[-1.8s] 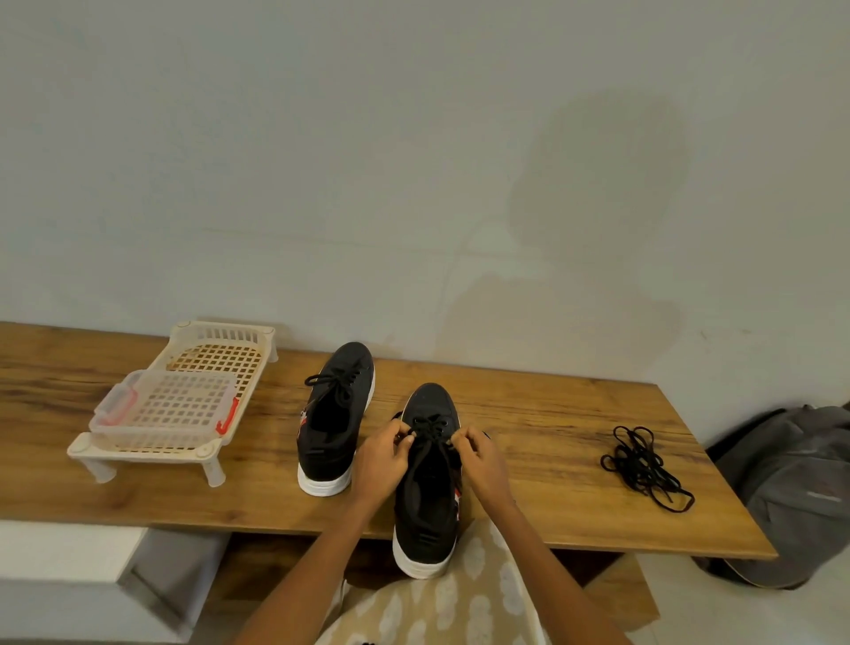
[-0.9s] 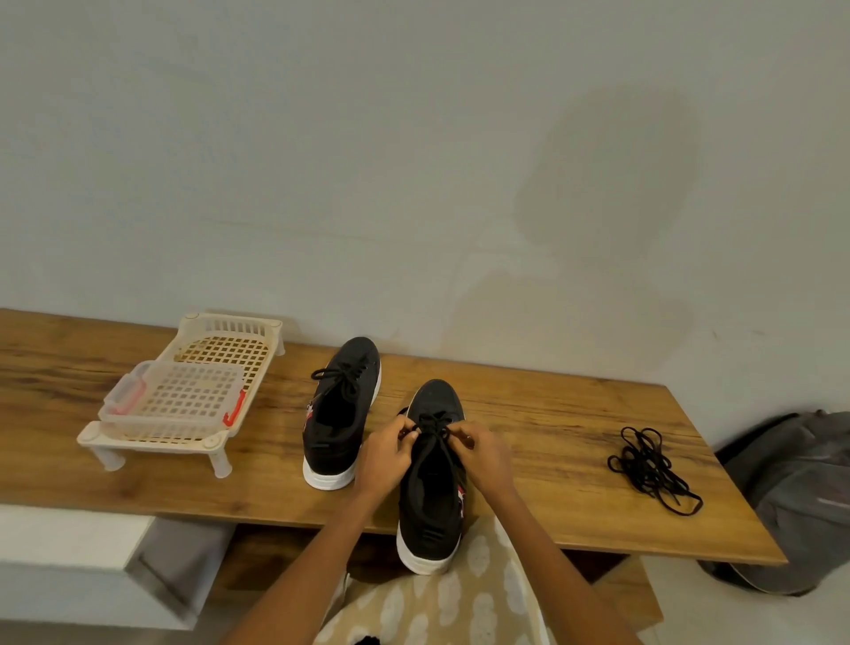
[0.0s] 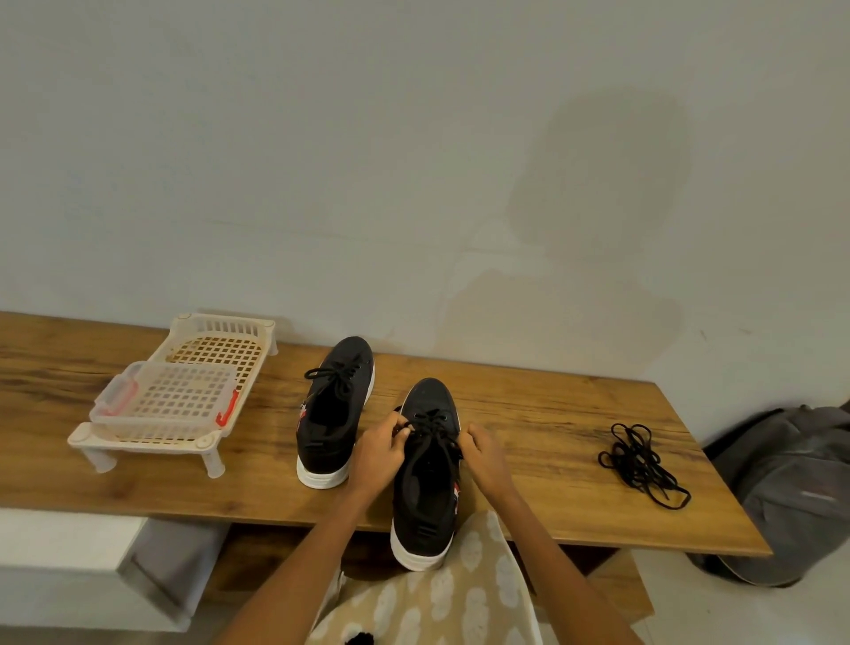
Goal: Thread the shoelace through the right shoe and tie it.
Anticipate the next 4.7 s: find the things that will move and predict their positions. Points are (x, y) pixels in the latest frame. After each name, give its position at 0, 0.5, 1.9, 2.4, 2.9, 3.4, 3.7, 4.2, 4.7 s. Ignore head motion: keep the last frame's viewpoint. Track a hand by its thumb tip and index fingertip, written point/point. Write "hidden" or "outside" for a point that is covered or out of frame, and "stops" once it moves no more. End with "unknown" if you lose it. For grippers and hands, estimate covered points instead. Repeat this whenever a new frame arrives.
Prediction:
left hand: (405, 430)/(408, 431) (411, 439)/(410, 433) (409, 438)/(411, 439) (416, 428)/(423, 435) (411, 425)/(417, 433) (409, 440)/(414, 418) (415, 437)/(421, 429) (410, 446)/(410, 436) (365, 431)/(374, 438)
right hand: (459, 436)/(464, 450) (453, 439)/(455, 439) (450, 443)/(441, 440) (446, 442)/(437, 435) (446, 436)/(443, 446) (444, 443)/(435, 446) (450, 439)/(446, 449) (448, 448)/(441, 454) (516, 443)/(502, 447)

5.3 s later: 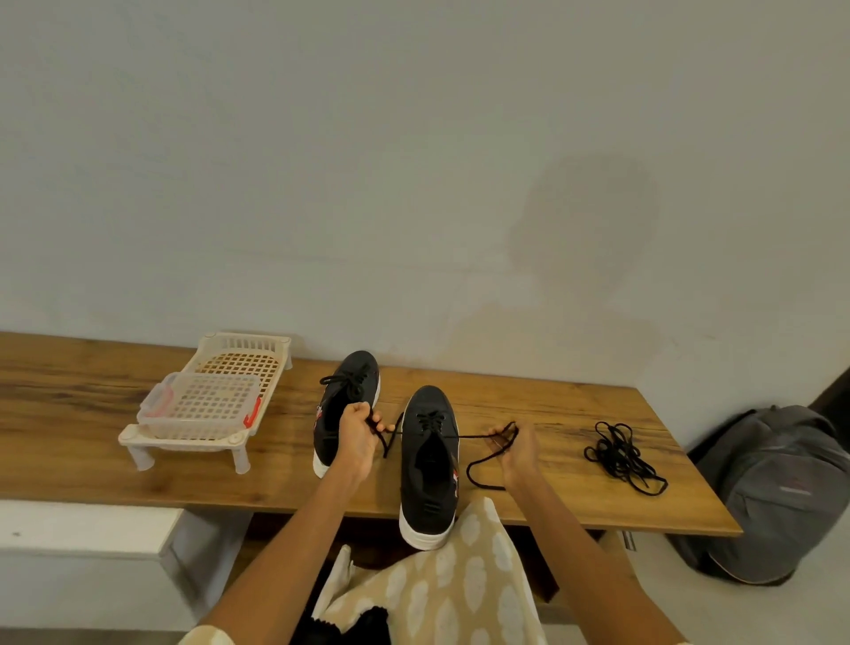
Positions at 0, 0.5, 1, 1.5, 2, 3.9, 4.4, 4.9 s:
black shoelace: (437, 432) (454, 369) (459, 396) (438, 375) (438, 382) (438, 433) stops
left hand: (366, 409)/(371, 410) (471, 325)/(470, 329) (458, 336)/(451, 334) (431, 305)/(450, 318) (425, 306)/(418, 304) (381, 424)/(378, 432) (427, 439)/(425, 431) (421, 433)/(424, 426)
right hand: (510, 428)/(504, 428) (485, 263)/(458, 285) (490, 298)/(476, 292) (463, 340)/(455, 311) (468, 325)/(450, 336) unknown

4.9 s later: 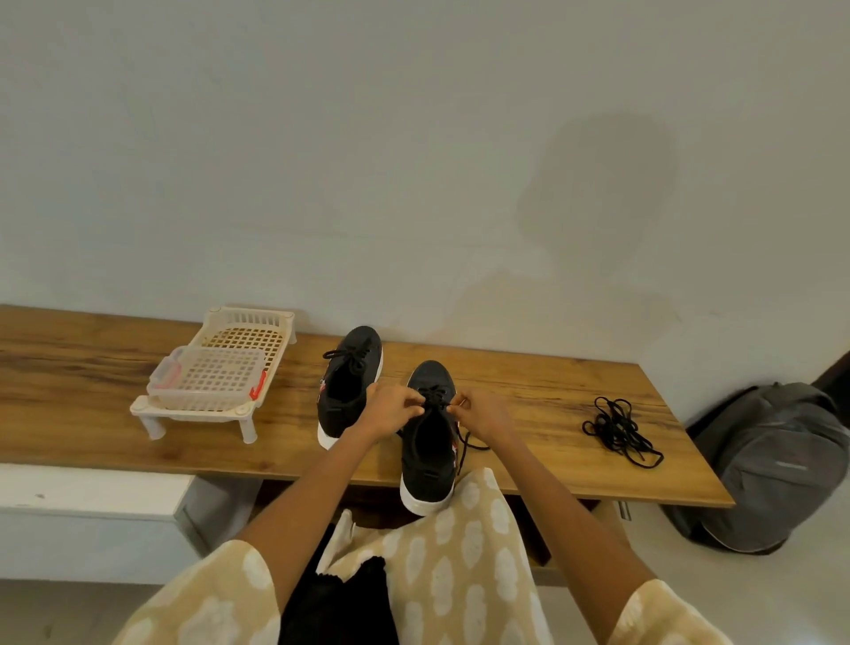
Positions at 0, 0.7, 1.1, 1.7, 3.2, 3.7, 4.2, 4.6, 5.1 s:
black shoelace: (437, 406) (442, 408) (432, 398) (423, 398) (436, 397) (440, 399) (423, 394) (418, 398) (422, 405)
left hand: (422, 406)/(425, 399) (432, 399)/(428, 396) (421, 403)/(415, 416) (431, 367)/(425, 388) (421, 397)/(430, 407) (432, 404)/(441, 381) (369, 345)/(380, 339) (358, 340)/(372, 340) (421, 409)/(424, 410)
right hand: (449, 407)/(452, 411) (451, 401)/(450, 429) (440, 383)/(428, 391) (420, 400)/(430, 413) (440, 399)/(434, 391) (447, 404)/(438, 399) (446, 408)/(439, 403) (439, 407)/(433, 403) (435, 405)/(427, 398)

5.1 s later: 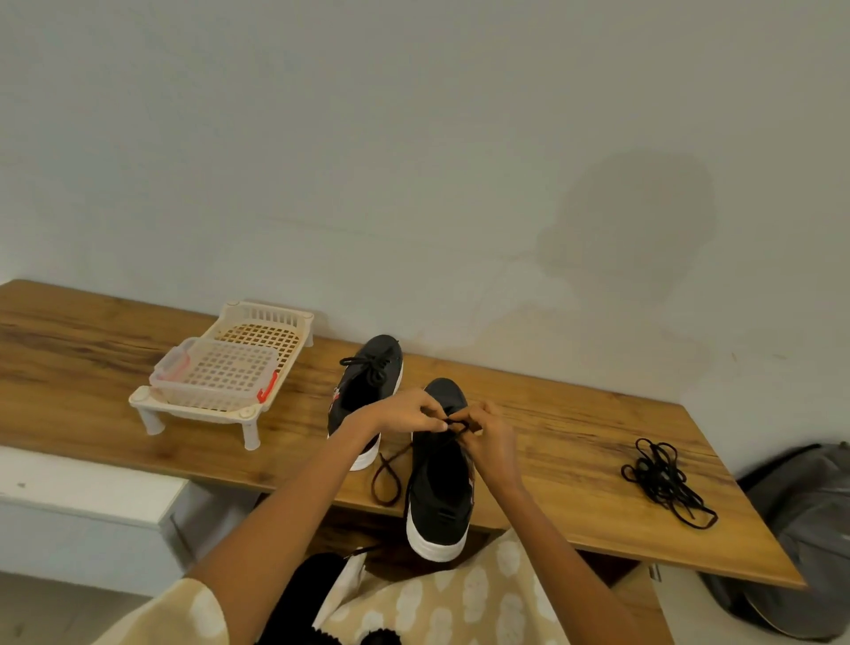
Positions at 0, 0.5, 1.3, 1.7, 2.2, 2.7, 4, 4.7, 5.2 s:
black shoelace: (444, 427) (447, 431) (459, 434) (452, 429) (460, 429) (453, 433) (455, 424) (461, 424) (462, 431)
left hand: (442, 432)/(446, 433) (428, 429)/(455, 426) (458, 427)/(455, 435) (453, 420)/(458, 429) (451, 436)/(456, 433) (452, 423)/(453, 428) (449, 430)/(453, 419) stops
right hand: (458, 429)/(451, 419) (481, 429)/(465, 416) (534, 446)/(532, 424) (455, 439)/(449, 434) (505, 410)/(496, 429) (461, 433)/(453, 439) (472, 403)/(468, 403) (465, 432)/(458, 442) (464, 449)/(475, 472)

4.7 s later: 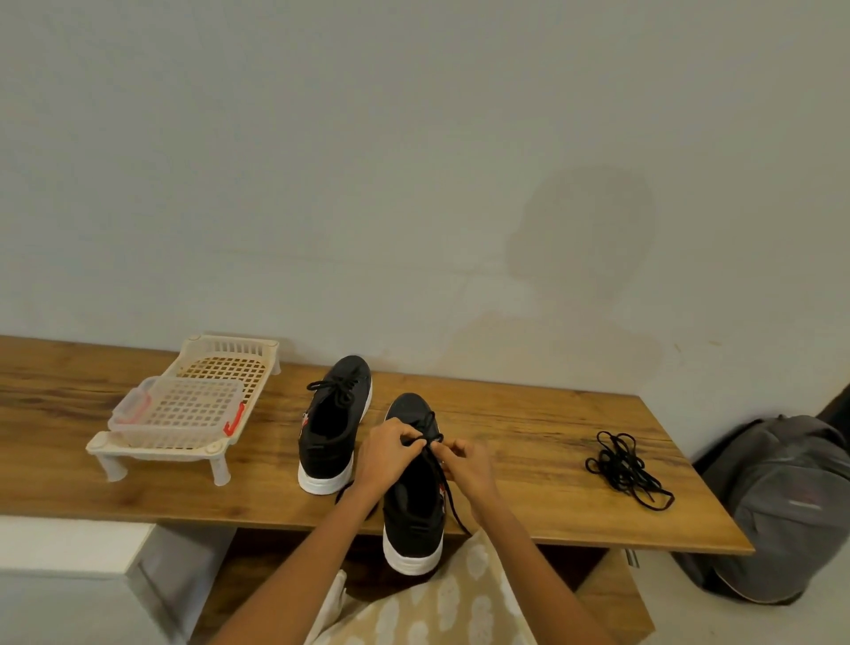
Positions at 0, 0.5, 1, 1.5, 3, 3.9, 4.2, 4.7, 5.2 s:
black shoelace: (429, 436) (431, 443) (434, 444) (434, 444) (420, 438) (421, 444) (424, 440) (422, 437) (405, 424)
left hand: (423, 435)/(420, 430) (422, 435)/(420, 429) (424, 434)/(429, 429) (424, 439)/(427, 436) (418, 443)/(420, 445) (411, 442)/(419, 438) (418, 445)/(426, 434) (426, 444)/(426, 440) (368, 364)/(383, 391)
right hand: (433, 443)/(428, 454) (434, 461)/(445, 482) (449, 436)/(451, 443) (445, 429)/(440, 447) (428, 440)/(428, 439) (422, 438)/(422, 441) (434, 428)/(430, 438) (421, 435)/(422, 418) (428, 448)/(427, 441)

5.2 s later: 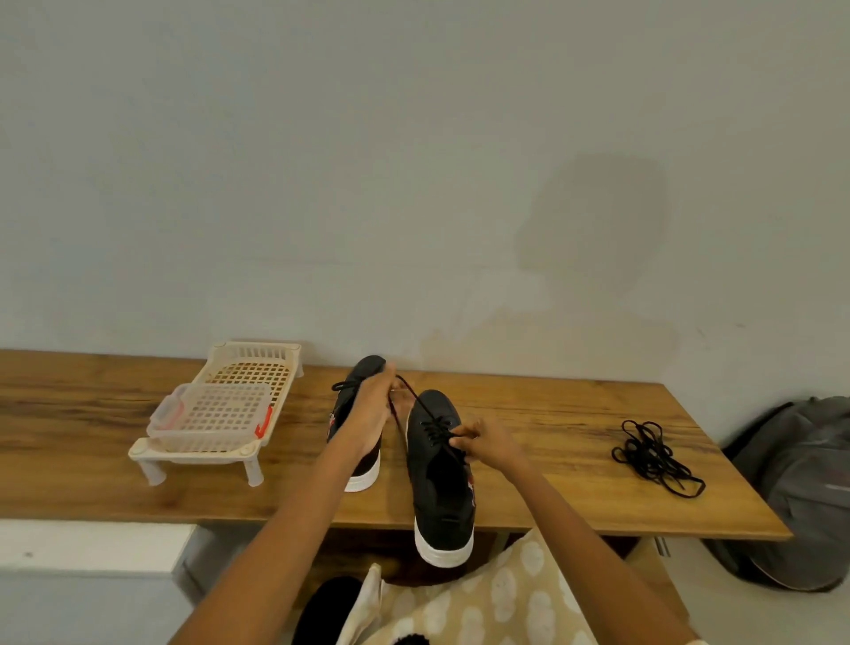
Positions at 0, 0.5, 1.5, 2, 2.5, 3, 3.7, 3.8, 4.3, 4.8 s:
black shoelace: (430, 420) (446, 434) (446, 435) (442, 436) (435, 430) stops
left hand: (391, 362)/(407, 389) (436, 430)/(439, 439) (447, 437)/(443, 434) (442, 430)/(448, 430) (425, 421)/(414, 410) (422, 457)/(413, 457) (423, 469)/(424, 477) (416, 428)/(421, 439) (422, 417)/(426, 430) (430, 432)/(428, 444)

